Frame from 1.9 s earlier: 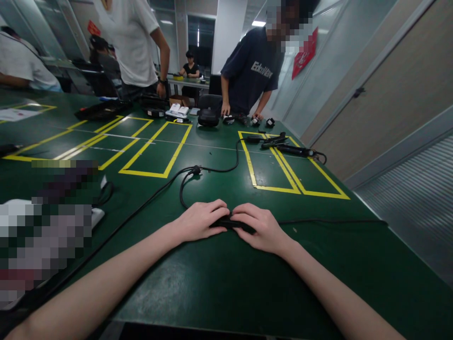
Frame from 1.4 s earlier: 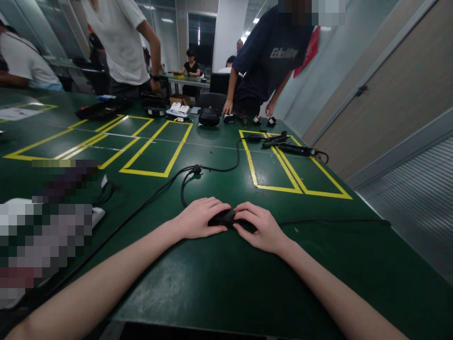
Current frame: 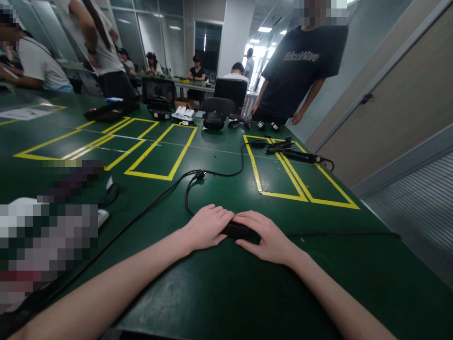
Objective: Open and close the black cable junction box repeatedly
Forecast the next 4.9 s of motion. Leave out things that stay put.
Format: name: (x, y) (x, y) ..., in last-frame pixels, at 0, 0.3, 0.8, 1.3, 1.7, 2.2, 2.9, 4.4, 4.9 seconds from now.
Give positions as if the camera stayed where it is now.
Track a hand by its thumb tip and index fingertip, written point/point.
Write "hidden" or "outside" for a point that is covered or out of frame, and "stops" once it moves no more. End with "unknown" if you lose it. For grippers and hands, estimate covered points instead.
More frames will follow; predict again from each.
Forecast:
black junction box with circuit board and power cord: (239, 234) (237, 231) (236, 229) (236, 230) (238, 228) (243, 232) (340, 183) hidden (332, 201)
black junction box lid: (239, 229) (237, 228) (236, 226) (237, 227) (238, 225) (243, 230) (341, 179) hidden hidden
left hand: (226, 233)/(230, 223) (232, 234)/(228, 225) (233, 234)/(228, 222) (233, 234)/(230, 222) (235, 233)/(236, 220) (238, 237)/(238, 223) (232, 228)/(241, 219) (230, 233)/(236, 229) (231, 233)/(235, 229)
right hand: (238, 238)/(229, 222) (238, 233)/(228, 222) (239, 232)/(235, 222) (239, 232)/(234, 220) (241, 232)/(236, 221) (240, 244)/(243, 231) (332, 187)/(345, 192) unknown

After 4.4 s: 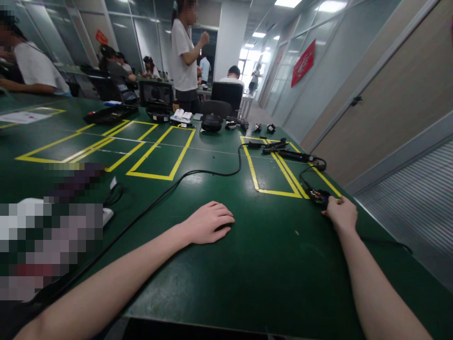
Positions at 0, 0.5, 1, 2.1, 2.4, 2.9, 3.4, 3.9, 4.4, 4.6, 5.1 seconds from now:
black junction box with circuit board and power cord: hidden (325, 197) (314, 197) (230, 227) (233, 226) (233, 218) (234, 218) (235, 232) (233, 225) stops
left hand: (230, 229)/(235, 226) (230, 229)/(235, 226) (230, 230)/(233, 227) (234, 245)/(240, 211) (226, 226)/(230, 215) (222, 216)/(225, 213) (224, 214)/(223, 214) (221, 227)/(221, 228) (221, 220)/(220, 221) stops

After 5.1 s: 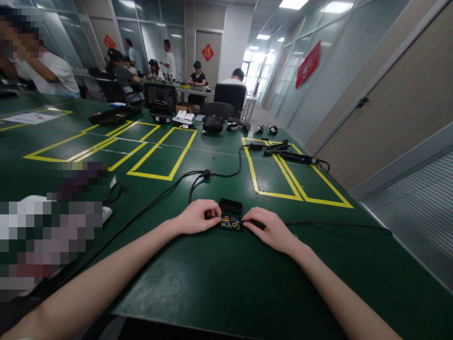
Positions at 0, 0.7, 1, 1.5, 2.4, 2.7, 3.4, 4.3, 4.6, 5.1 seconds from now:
black junction box lid: (231, 206) (232, 207) (231, 210) (232, 217) (231, 222) (232, 223) (232, 220) (231, 224) (232, 222) (236, 221)
left hand: (220, 220)/(218, 221) (224, 229)/(226, 209) (224, 233)/(227, 218) (225, 236)/(228, 219) (226, 234)/(228, 224) (226, 232)/(229, 223) (227, 228)/(227, 219) (230, 232)/(232, 214) (229, 231)/(230, 217) (227, 224)/(237, 212)
right hand: (244, 222)/(243, 226) (243, 215)/(237, 203) (242, 216)/(237, 216) (244, 220)/(239, 216) (240, 232)/(239, 227) (240, 232)/(235, 222) (237, 226)/(232, 219) (240, 229)/(233, 222) (239, 230)/(233, 222) (243, 223)/(237, 216)

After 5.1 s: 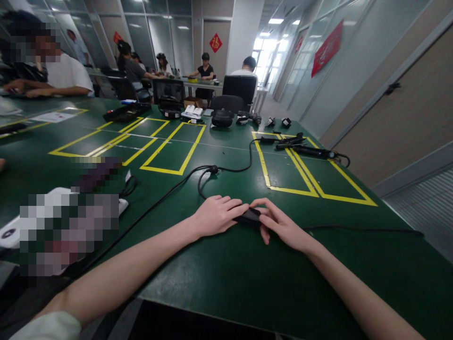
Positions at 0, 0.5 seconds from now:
left hand: (238, 218)/(247, 207) (242, 220)/(238, 212)

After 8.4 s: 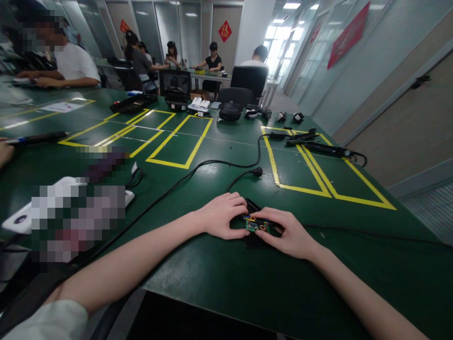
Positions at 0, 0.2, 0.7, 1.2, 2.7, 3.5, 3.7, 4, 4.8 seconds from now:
black junction box with circuit board and power cord: (258, 226) (255, 222) (248, 217) (251, 212) (248, 221) (247, 222) (247, 221) (247, 222) (245, 226)
black junction box lid: (253, 207) (253, 207) (253, 207) (253, 207) (253, 207) (253, 207) (255, 196) (253, 199) (252, 217)
left hand: (249, 235)/(246, 220) (246, 234)/(249, 216) (237, 221)/(244, 212) (239, 212)/(243, 206) (232, 216)/(234, 219) (234, 212)/(235, 213) (235, 213)/(242, 202) (234, 213)/(243, 204) (239, 233)/(243, 218)
right hand: (256, 229)/(248, 221) (254, 225)/(248, 217) (254, 217)/(254, 214) (254, 215)/(251, 205) (268, 219)/(260, 220) (262, 215)/(255, 210) (262, 214)/(256, 205) (260, 211)/(251, 196) (256, 230)/(247, 225)

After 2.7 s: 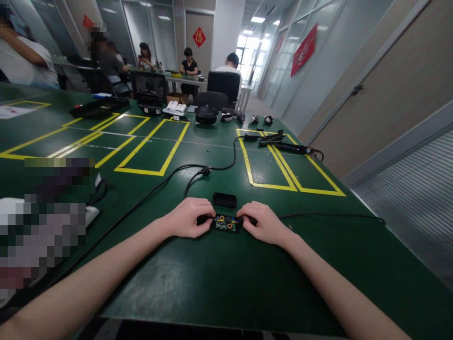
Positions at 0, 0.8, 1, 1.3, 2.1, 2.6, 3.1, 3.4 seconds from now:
black junction box lid: (224, 199) (224, 199) (226, 199) (225, 202) (220, 222) (223, 221) stops
left hand: (210, 220)/(212, 223) (212, 217)/(212, 217) (213, 217)/(219, 205) (213, 217)/(221, 207) (217, 237)/(220, 221) (217, 230)/(217, 221) (216, 224)/(217, 216) (221, 227)/(216, 220)
right hand: (244, 219)/(237, 221) (239, 215)/(232, 211) (239, 214)/(233, 206) (237, 212)/(228, 198) (232, 232)/(223, 228) (230, 233)/(222, 224) (222, 233)/(221, 218) (225, 230)/(226, 223)

